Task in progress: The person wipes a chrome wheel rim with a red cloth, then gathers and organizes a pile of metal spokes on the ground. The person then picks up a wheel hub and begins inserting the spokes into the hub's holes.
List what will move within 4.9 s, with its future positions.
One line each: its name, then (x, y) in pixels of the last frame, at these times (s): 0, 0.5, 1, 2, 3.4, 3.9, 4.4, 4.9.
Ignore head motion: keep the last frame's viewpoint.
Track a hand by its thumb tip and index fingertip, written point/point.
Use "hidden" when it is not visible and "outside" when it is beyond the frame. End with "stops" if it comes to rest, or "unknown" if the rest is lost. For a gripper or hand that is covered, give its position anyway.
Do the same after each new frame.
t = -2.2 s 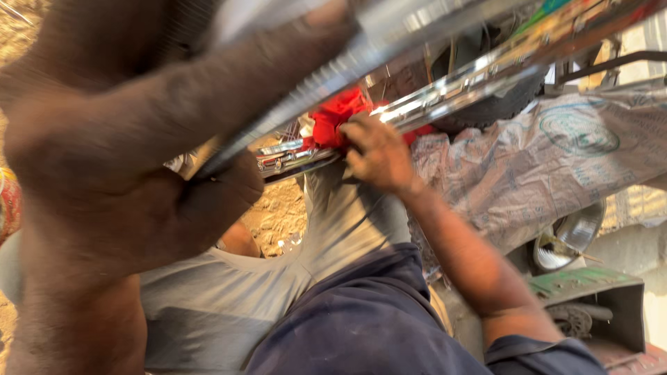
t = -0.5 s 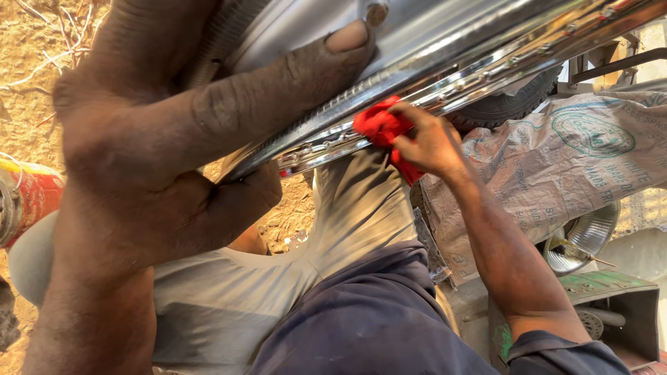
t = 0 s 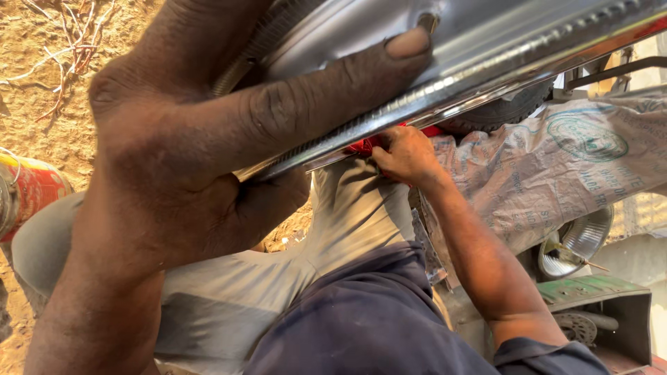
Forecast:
chrome wheel rim: (438, 68) (420, 73) (415, 82) (430, 74) hidden hidden outside outside
red cloth: (373, 142) (408, 137) (427, 173) (399, 173) (375, 192) (353, 119) (384, 143) (396, 138)
left hand: (312, 129)/(376, 61) (303, 117)/(372, 53) (294, 136)/(332, 73) (314, 131)/(360, 99) unknown
right hand: (387, 142)/(386, 124) (398, 130)/(390, 115) (459, 162)/(458, 156) (393, 150)/(394, 141) (299, 198)/(296, 177) (306, 183)/(301, 160) (297, 209)/(285, 186) (398, 153)/(390, 126)

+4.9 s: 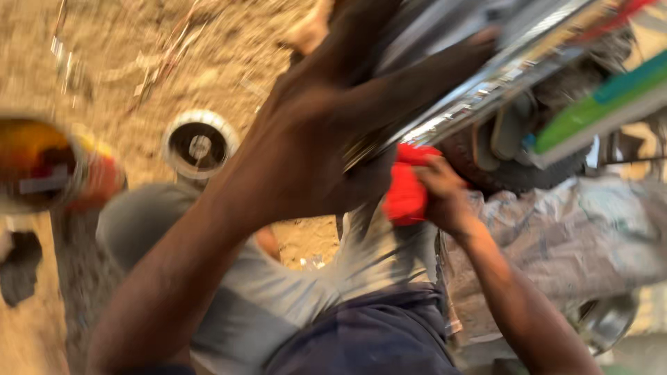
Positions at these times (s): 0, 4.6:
chrome wheel rim: (469, 68) (152, 196)
red cloth: (409, 185) (326, 121)
left hand: (366, 139)/(444, 64) (269, 106)/(265, 70)
right hand: (408, 199)/(405, 175) (326, 136)/(322, 134)

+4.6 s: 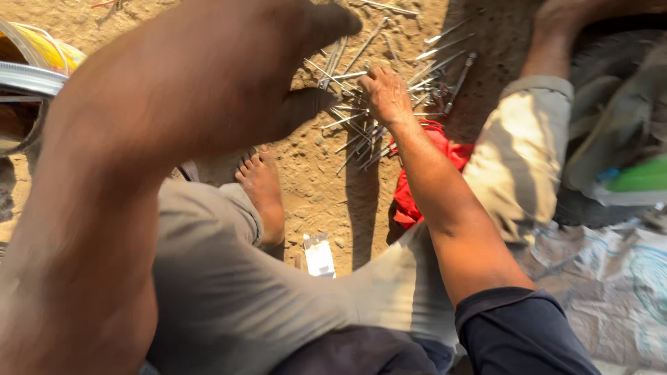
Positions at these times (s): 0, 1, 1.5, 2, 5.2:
red cloth: (422, 177) (432, 193) (414, 211) (394, 219) (394, 219)
right hand: (369, 86)/(364, 83) (421, 151)/(441, 146) (417, 163)/(421, 160) (430, 167)/(436, 165) (379, 89)/(374, 85)

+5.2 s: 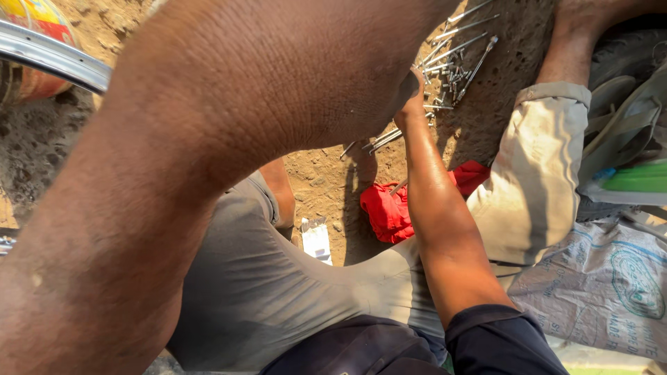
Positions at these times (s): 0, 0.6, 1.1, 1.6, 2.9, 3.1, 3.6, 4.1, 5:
bundle of metal spokes: (438, 63) (438, 63) (438, 63) (438, 63) outside outside outside outside outside
left hand: (378, 37)/(402, 11) (393, 87)/(389, 27) (306, 20)/outside outside outside outside (258, 12)/(247, 6) outside outside
right hand: (388, 67)/(383, 62) (363, 66)/(384, 49) (386, 50)/(391, 43) (385, 31)/(391, 33) unknown

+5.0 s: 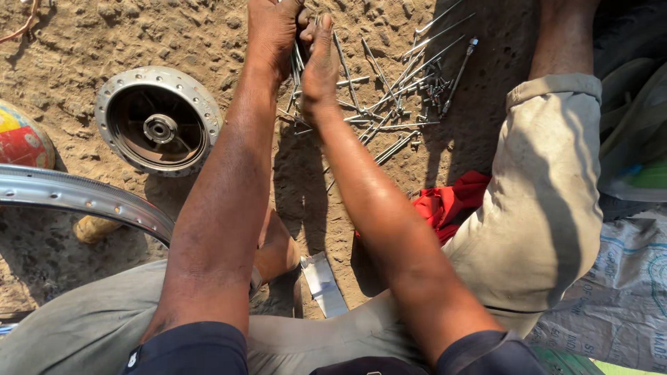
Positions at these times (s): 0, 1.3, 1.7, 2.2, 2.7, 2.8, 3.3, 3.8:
bundle of metal spokes: (299, 52) (295, 35) (290, 55) (285, 44) (282, 68) (281, 67) (265, 64) (280, 44)
left hand: outside/(299, 8) (301, 43)/(297, 29) (295, 52)/(294, 42) (298, 38)/(291, 29) (308, 32)/(309, 35) (306, 34)/(304, 32) (286, 34)/(281, 35) (307, 38)/(291, 23)
right hand: (331, 22)/(307, 33) (419, 12)/(421, 13) (421, 69)/(424, 58) (406, 59)/(412, 58) (380, 59)/(382, 59) (361, 61)/(374, 60) (356, 59)/(359, 53) (348, 90)/(349, 85)

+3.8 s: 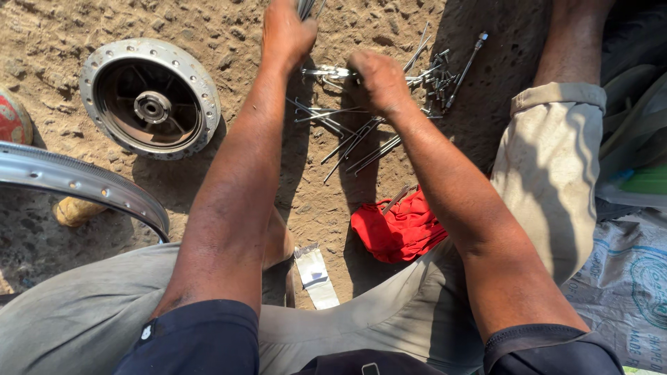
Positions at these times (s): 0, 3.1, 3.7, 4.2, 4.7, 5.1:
bundle of metal spokes: (300, 16) hidden hidden outside (333, 53) (324, 17)
right hand: (356, 75)/(358, 70) (338, 127)/(337, 119) (331, 124)/(331, 116) (365, 106)/(363, 90) (357, 54)/(355, 50) (403, 65)/(374, 57)

